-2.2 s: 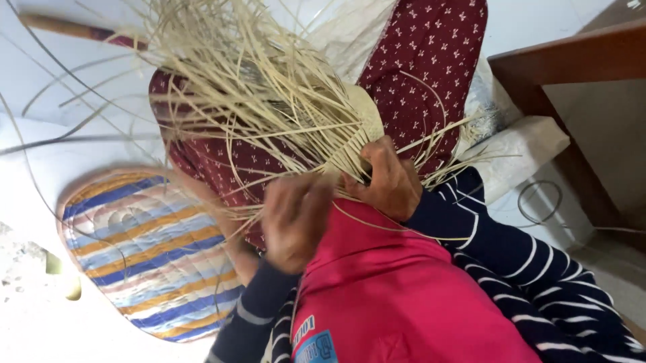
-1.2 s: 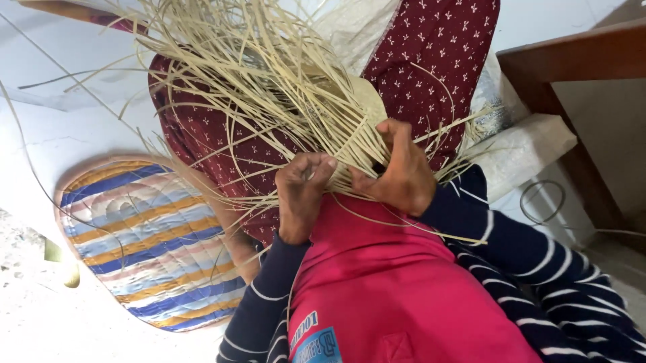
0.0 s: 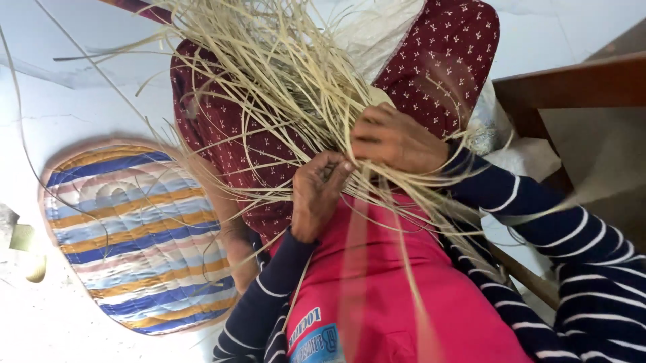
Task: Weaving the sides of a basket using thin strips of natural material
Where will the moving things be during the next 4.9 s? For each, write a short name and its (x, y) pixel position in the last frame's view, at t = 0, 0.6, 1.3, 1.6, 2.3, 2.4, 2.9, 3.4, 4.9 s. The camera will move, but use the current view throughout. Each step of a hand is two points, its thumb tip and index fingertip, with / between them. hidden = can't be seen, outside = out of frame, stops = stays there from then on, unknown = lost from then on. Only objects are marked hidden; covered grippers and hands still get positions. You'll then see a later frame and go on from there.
left hand: (348, 164)/(349, 165) (344, 164)/(352, 164) (349, 166)/(350, 165) (345, 159)/(350, 166) (347, 162)/(351, 168) (343, 157)/(350, 167) (350, 154)/(348, 160) (351, 153)/(352, 148) (359, 151)/(352, 163)
right hand: (356, 157)/(341, 152) (353, 175)/(355, 169) (349, 158)/(346, 156) (353, 168)/(353, 164) (356, 169)/(352, 163) (356, 172)/(352, 165) (347, 154)/(351, 140) (347, 149)/(349, 145) (361, 150)/(356, 148)

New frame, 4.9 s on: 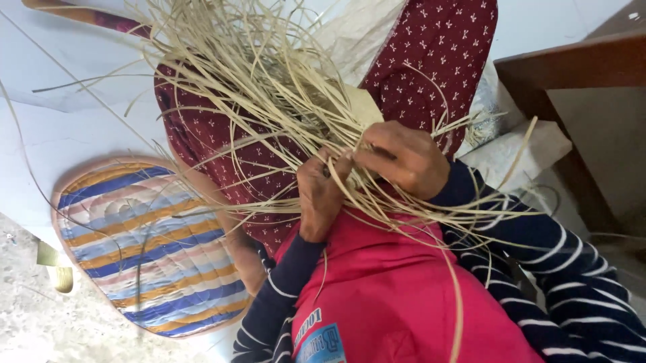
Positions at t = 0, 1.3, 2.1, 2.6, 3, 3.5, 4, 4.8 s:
left hand: (354, 155)/(347, 167) (349, 155)/(355, 156) (353, 153)/(360, 153) (369, 154)/(360, 148) (353, 151)/(354, 147) (364, 148)/(355, 146) (360, 154)/(358, 147) (334, 127)/(325, 161)
right hand: (354, 156)/(349, 154) (361, 163)/(356, 152) (383, 159)/(356, 147) (356, 147)/(356, 138) (385, 165)/(368, 145) (341, 134)/(348, 127) (371, 134)/(368, 138) (425, 170)/(442, 204)

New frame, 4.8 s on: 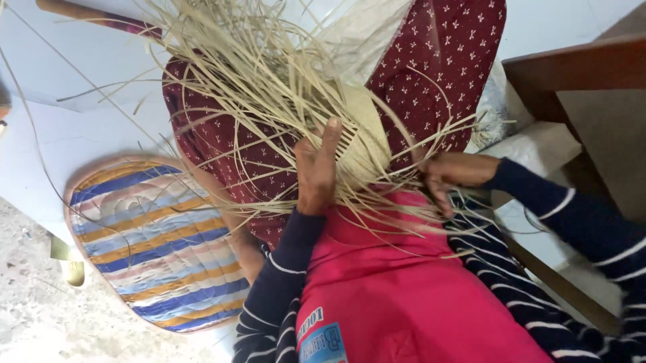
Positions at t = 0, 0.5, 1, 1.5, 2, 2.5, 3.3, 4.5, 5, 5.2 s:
left hand: (336, 126)/(326, 160) (368, 137)/(354, 126) (371, 136)/(357, 132) (376, 139)/(360, 129) (376, 145)/(360, 154) (346, 119)/(335, 146) (363, 163)/(357, 169) (346, 171)/(346, 176) (340, 171)/(343, 174) (342, 169)/(348, 172)
right hand: (429, 169)/(447, 203) (384, 138)/(370, 132) (388, 130)/(369, 131) (382, 134)/(368, 128) (389, 130)/(384, 133) (365, 187)/(380, 138) (360, 173)/(382, 148) (362, 154)/(346, 158) (344, 172)/(343, 167) (351, 181)/(348, 173)

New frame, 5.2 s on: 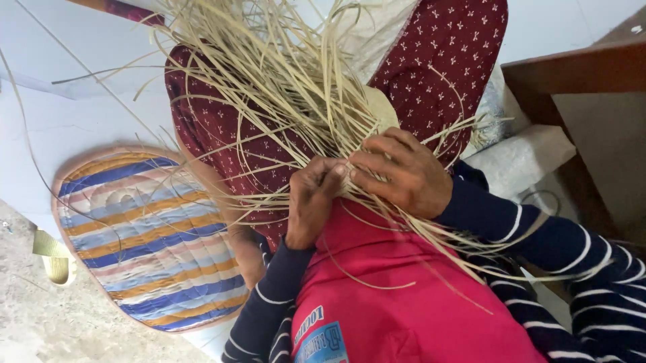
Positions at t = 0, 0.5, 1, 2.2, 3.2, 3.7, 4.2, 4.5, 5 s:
left hand: (344, 169)/(350, 172) (352, 172)/(349, 182) (342, 170)/(349, 182) (349, 165)/(352, 170) (351, 160)/(343, 187) (364, 164)/(360, 162) (358, 161)/(355, 181) (358, 162)/(358, 170) (360, 153)/(359, 164)
right hand: (353, 181)/(351, 173) (346, 167)/(347, 163) (351, 177)/(353, 175) (365, 170)/(359, 162) (364, 178)/(357, 168) (363, 167)/(351, 142) (368, 172)/(360, 165) (367, 157)/(360, 149) (360, 160)/(365, 156)

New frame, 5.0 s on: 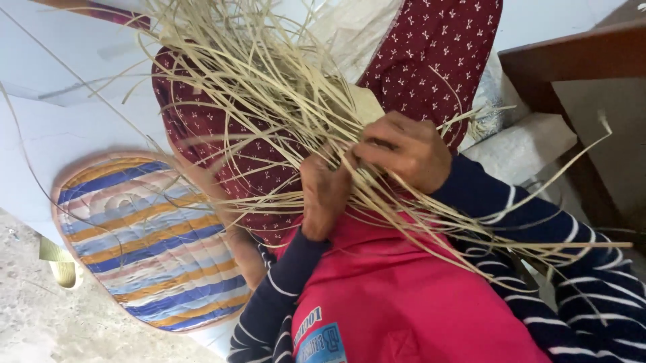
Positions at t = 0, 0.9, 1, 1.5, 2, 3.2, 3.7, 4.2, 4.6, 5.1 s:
left hand: (355, 149)/(355, 160) (367, 145)/(361, 149) (365, 151)/(360, 143) (355, 150)/(354, 141) (345, 148)/(351, 145) (353, 136)/(351, 132) (352, 131)/(354, 141) (358, 131)/(342, 153) (366, 130)/(353, 124) (365, 142)/(351, 132)
right hand: (354, 156)/(360, 151) (355, 142)/(350, 130) (355, 142)/(353, 139) (362, 135)/(362, 135) (386, 161)/(372, 151) (363, 118)/(356, 121) (377, 136)/(382, 143) (552, 176)/(538, 169) (373, 131)/(357, 124) (373, 135)/(359, 130)

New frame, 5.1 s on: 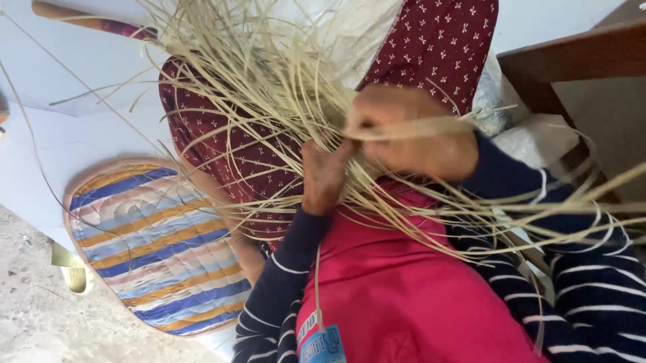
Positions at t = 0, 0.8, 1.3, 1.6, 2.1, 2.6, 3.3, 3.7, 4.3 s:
partly woven straw basket with loose strips: (333, 119) (351, 118) (351, 115) (346, 118) (344, 120) (333, 111) (339, 109) (355, 114) (356, 117)
left hand: (360, 145)/(346, 135) (360, 140)/(345, 133) (336, 124)/(338, 129) (316, 146)/(311, 148) (303, 152)/(303, 159) (357, 126)/(342, 134) (367, 133)/(352, 130) (369, 124)/(354, 139) (360, 129)/(350, 132)
right hand: (365, 138)/(352, 134) (294, 270)/(292, 267) (350, 169)/(370, 117) (352, 164)/(368, 113) (350, 162)/(367, 111) (365, 129)/(348, 116) (370, 121)/(361, 118) (321, 214)/(327, 216) (310, 229)/(313, 227)

